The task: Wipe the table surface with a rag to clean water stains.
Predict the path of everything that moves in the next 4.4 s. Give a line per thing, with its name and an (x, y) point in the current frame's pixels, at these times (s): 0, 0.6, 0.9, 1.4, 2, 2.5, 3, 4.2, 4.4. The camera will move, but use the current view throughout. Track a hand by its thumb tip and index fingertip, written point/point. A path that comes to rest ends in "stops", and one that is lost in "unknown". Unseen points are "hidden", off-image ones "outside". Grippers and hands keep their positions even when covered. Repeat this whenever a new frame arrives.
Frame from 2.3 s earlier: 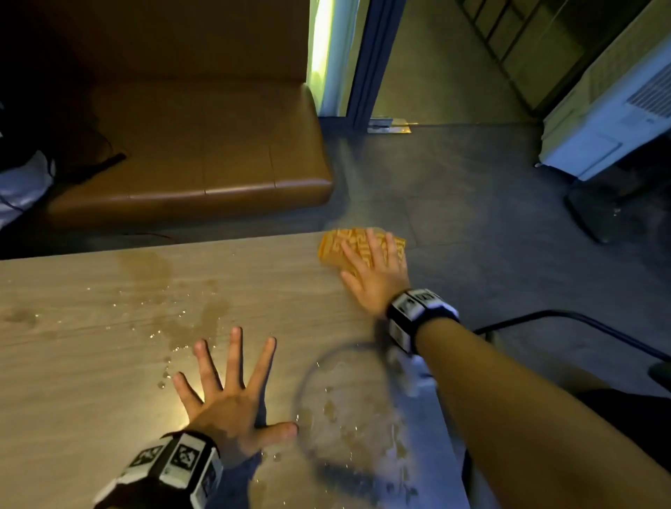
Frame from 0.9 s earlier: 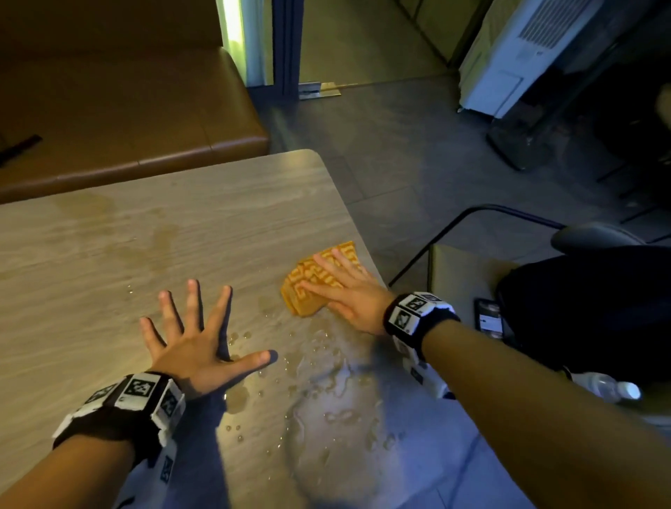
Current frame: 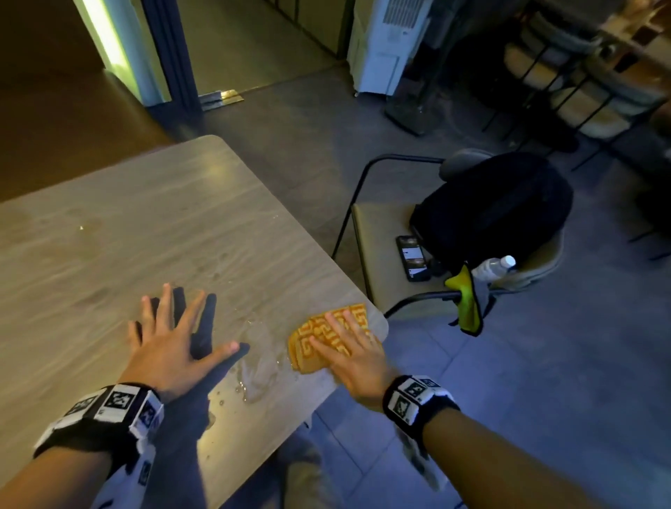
orange patterned rag: (326, 337) (247, 171) (177, 142) (267, 253) (357, 321) (224, 157) (303, 270) (352, 355) (302, 356)
left hand: (237, 343)/(204, 292) (180, 257)/(145, 235) (205, 284)/(172, 281) (191, 265)/(155, 244) (212, 304)/(178, 278) (206, 282)/(170, 273) (211, 301)/(172, 276) (132, 440)/(126, 378) (132, 416)/(128, 363)
right hand: (336, 364)/(314, 328) (268, 177)/(246, 158) (198, 143)/(172, 132) (286, 249)/(253, 249) (371, 317)/(347, 302) (248, 159)/(222, 142) (328, 286)/(303, 252) (362, 375)/(367, 328) (267, 379)/(279, 332)

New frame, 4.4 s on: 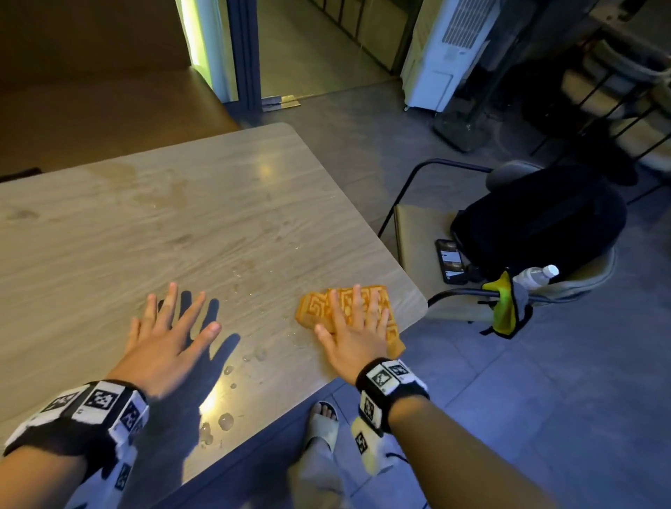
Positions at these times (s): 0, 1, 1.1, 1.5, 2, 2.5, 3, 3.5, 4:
orange patterned rag: (349, 315) (293, 243) (301, 217) (263, 193) (221, 177) (218, 167) (220, 130) (229, 140) (269, 213)
left hand: (215, 325)/(206, 292) (199, 261)/(154, 225) (202, 274)/(152, 223) (185, 301)/(150, 227) (178, 286)/(151, 229) (180, 272)/(160, 269) (186, 277)/(168, 264) (185, 277)/(163, 257) (187, 297)/(150, 225)
right hand: (317, 328)/(330, 292) (295, 256)/(289, 231) (283, 226)/(295, 201) (249, 204)/(258, 180) (215, 192)/(211, 166) (223, 178)/(210, 166) (215, 145)/(216, 125) (248, 134)/(226, 127) (274, 211)/(262, 211)

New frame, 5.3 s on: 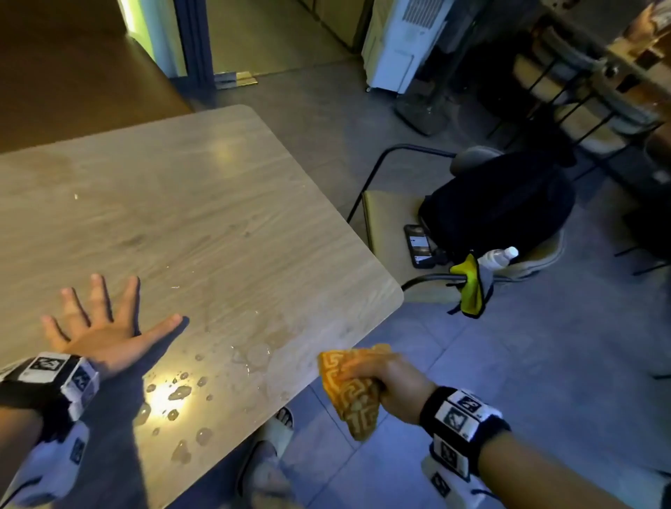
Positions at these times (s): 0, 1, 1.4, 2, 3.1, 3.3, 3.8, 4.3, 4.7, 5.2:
orange patterned rag: (351, 388) (208, 123) (247, 182) (381, 423) (201, 400) (263, 303) (200, 281) (134, 278) (141, 227) (95, 231)
left hand: (186, 313)/(140, 281) (162, 316)/(138, 298) (159, 298)/(127, 273) (175, 322)/(139, 279) (55, 318)/(38, 276) (56, 315)/(39, 279) (57, 319)/(39, 278) (55, 319)/(36, 277) (40, 314)/(24, 272) (50, 337)/(46, 298)
right hand: (352, 385)/(355, 366) (222, 124)/(200, 105) (263, 188)/(236, 169) (397, 421)/(376, 408) (197, 430)/(181, 387) (231, 308)/(255, 276) (171, 300)/(179, 261) (117, 302)/(111, 265) (116, 246)/(117, 212) (98, 251)/(71, 224)

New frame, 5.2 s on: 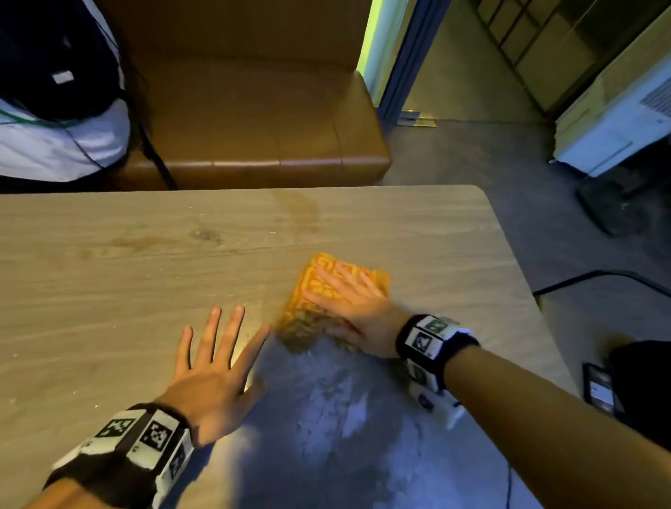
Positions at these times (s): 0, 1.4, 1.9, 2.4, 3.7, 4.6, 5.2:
orange patterned rag: (328, 299) (392, 224) (385, 200) (358, 219) (431, 338) outside outside
left hand: (257, 391)/(258, 338) (265, 378)/(260, 335) (262, 379)/(259, 328) (263, 381)/(261, 337) (301, 452)/(275, 364) (305, 455)/(280, 365) (296, 444)/(276, 354)
right hand: (325, 322)/(310, 284) (388, 201)/(400, 215) (392, 211)/(395, 183) (375, 232)/(366, 216) (446, 354)/(443, 311) outside outside

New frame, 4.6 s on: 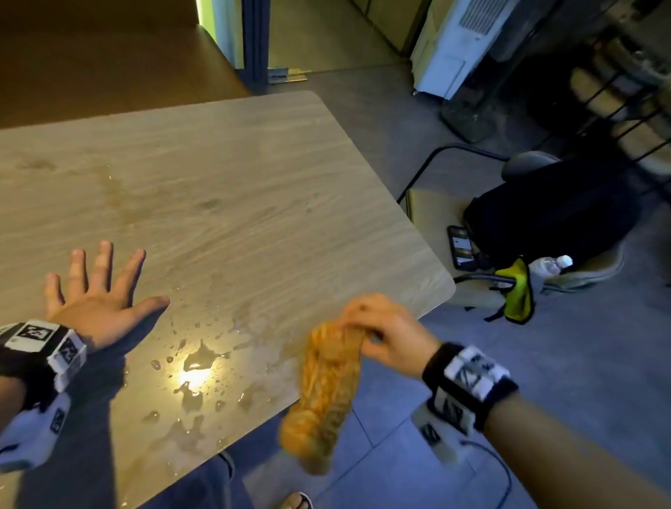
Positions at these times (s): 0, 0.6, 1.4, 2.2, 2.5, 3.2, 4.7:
orange patterned rag: (324, 394) (330, 336) (228, 471) outside outside (351, 320) (251, 223)
left hand: (170, 289)/(147, 252) (167, 292)/(139, 243) (202, 472)/(229, 394) outside outside (28, 414)/(48, 325) (10, 278)/outside
right hand: (357, 345)/(337, 329) (386, 346)/(373, 332) (273, 489)/(246, 438) outside outside (338, 333)/(360, 284) (211, 220)/(240, 201)

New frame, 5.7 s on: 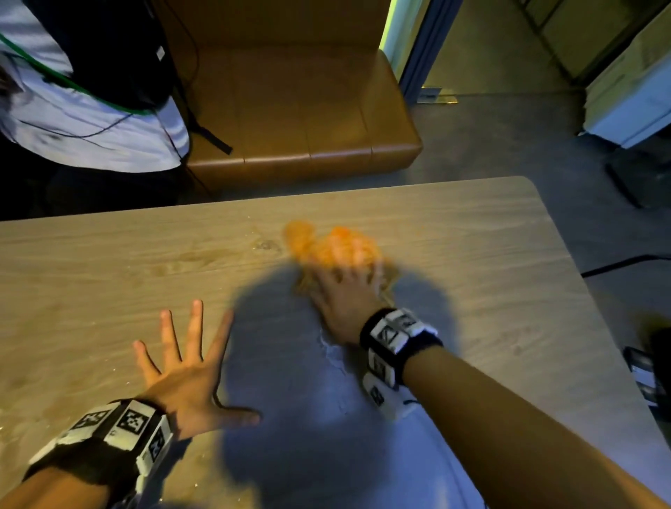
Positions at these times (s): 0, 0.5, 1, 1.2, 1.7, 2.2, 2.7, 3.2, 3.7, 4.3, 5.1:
orange patterned rag: (342, 256) (325, 213) (405, 236) (415, 223) (372, 197) (413, 382) outside (470, 488) (459, 326) outside (462, 319)
left hand: (272, 421)/(226, 309) (271, 420)/(227, 311) (274, 416)/(227, 311) (272, 410)/(225, 307) (269, 409)/(227, 311) (270, 419)/(233, 317) outside/(295, 483) outside/(246, 399) (271, 454)/(232, 368) (253, 425)/(232, 361) (270, 446)/(231, 364)
right hand: (314, 285)/(311, 252) (307, 237)/(295, 207) (394, 206)/(401, 224) (378, 215)/(389, 200) (360, 206)/(359, 181) (401, 397)/(385, 371) outside (481, 453)/(479, 451) (483, 344)/(486, 300) outside/(433, 490) (487, 326)/(468, 296)

